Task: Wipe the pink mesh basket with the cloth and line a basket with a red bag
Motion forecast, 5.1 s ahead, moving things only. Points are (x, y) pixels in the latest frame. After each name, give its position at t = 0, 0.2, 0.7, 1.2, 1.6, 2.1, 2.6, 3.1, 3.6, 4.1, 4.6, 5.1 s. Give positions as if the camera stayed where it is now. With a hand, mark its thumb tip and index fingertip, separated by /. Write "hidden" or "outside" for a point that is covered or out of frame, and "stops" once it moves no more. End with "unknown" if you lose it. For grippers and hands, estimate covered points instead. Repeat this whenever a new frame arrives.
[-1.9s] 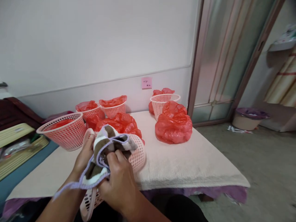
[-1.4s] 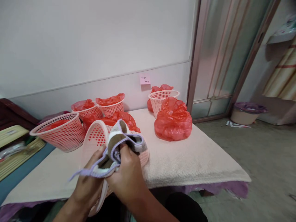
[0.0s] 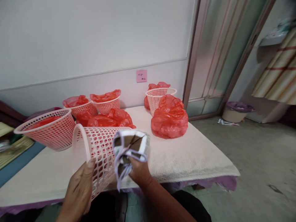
pink mesh basket: (102, 155) (105, 156) (102, 147) (111, 141) (127, 134) (135, 132) (131, 137) (115, 139) (114, 145) (107, 149) (107, 156) (113, 147)
brown and white cloth with purple trim: (130, 150) (142, 140) (125, 159) (149, 149) (165, 142) (169, 144) (170, 143) (156, 134) (151, 136) (135, 142) (125, 158) (123, 163)
left hand: (98, 158)/(104, 154) (101, 154)/(105, 152) (112, 149)/(113, 147) (136, 156)/(139, 146) (121, 181)/(128, 171) unknown
right hand: (127, 162)/(122, 154) (138, 148)/(137, 140) (113, 177)/(113, 159) unknown

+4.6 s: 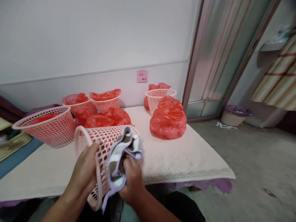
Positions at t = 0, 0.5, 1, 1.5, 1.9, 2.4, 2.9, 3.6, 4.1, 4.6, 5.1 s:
pink mesh basket: (104, 154) (111, 146) (107, 154) (110, 148) (108, 147) (107, 142) (114, 142) (115, 136) (116, 131) (108, 130) (103, 136)
brown and white cloth with purple trim: (123, 157) (120, 162) (143, 152) (146, 140) (129, 152) (117, 166) (131, 157) (142, 138) (124, 157) (118, 167) (127, 158)
left hand: (104, 140)/(105, 142) (110, 136)/(117, 137) (129, 202)/(133, 172) (107, 169)/(106, 163) (104, 155)/(101, 156) (107, 141)/(107, 139) (121, 145)/(123, 148) (115, 162)/(118, 157) (108, 147)/(106, 147) (95, 138)/(99, 137) (88, 137)/(91, 132)
right hand: (120, 173)/(120, 168) (114, 181)/(113, 170) (131, 165)/(134, 157) (141, 147)/(140, 140) (124, 163)/(124, 148) (108, 186)/(108, 172) (117, 174)/(119, 161) (137, 147)/(136, 140) (115, 172)/(113, 158) (108, 183)/(109, 163) (119, 167)/(121, 153)

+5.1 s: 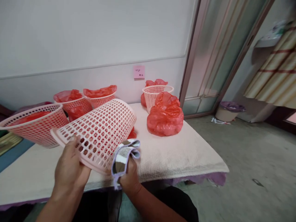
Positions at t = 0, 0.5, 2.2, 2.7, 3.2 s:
pink mesh basket: (97, 136) (96, 140) (100, 140) (100, 135) (105, 137)
brown and white cloth with purple trim: (124, 157) (123, 158) (136, 143) (112, 167) (130, 151)
left hand: (80, 136)/(83, 131) (93, 129)/(95, 129) (96, 150)/(92, 145) (98, 139)/(96, 137) (111, 147)/(114, 143)
right hand: (116, 167)/(117, 152) (109, 175)/(110, 160) (127, 150)/(127, 140) (100, 187)/(105, 163) (118, 163)/(120, 151)

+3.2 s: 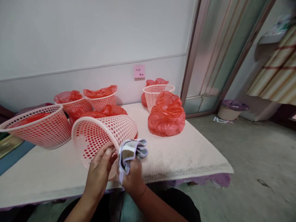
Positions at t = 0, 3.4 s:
pink mesh basket: (105, 139) (89, 146)
left hand: (111, 150)/(113, 145) (65, 151)/(69, 140)

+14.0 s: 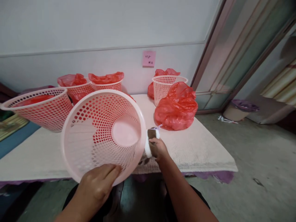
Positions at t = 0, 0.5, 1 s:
pink mesh basket: (105, 136) (125, 145) (114, 143)
brown and white cloth with purple trim: (151, 143) (156, 136) (161, 130)
left hand: (109, 174)/(121, 169) (123, 186)/(132, 182) (117, 182)/(128, 176)

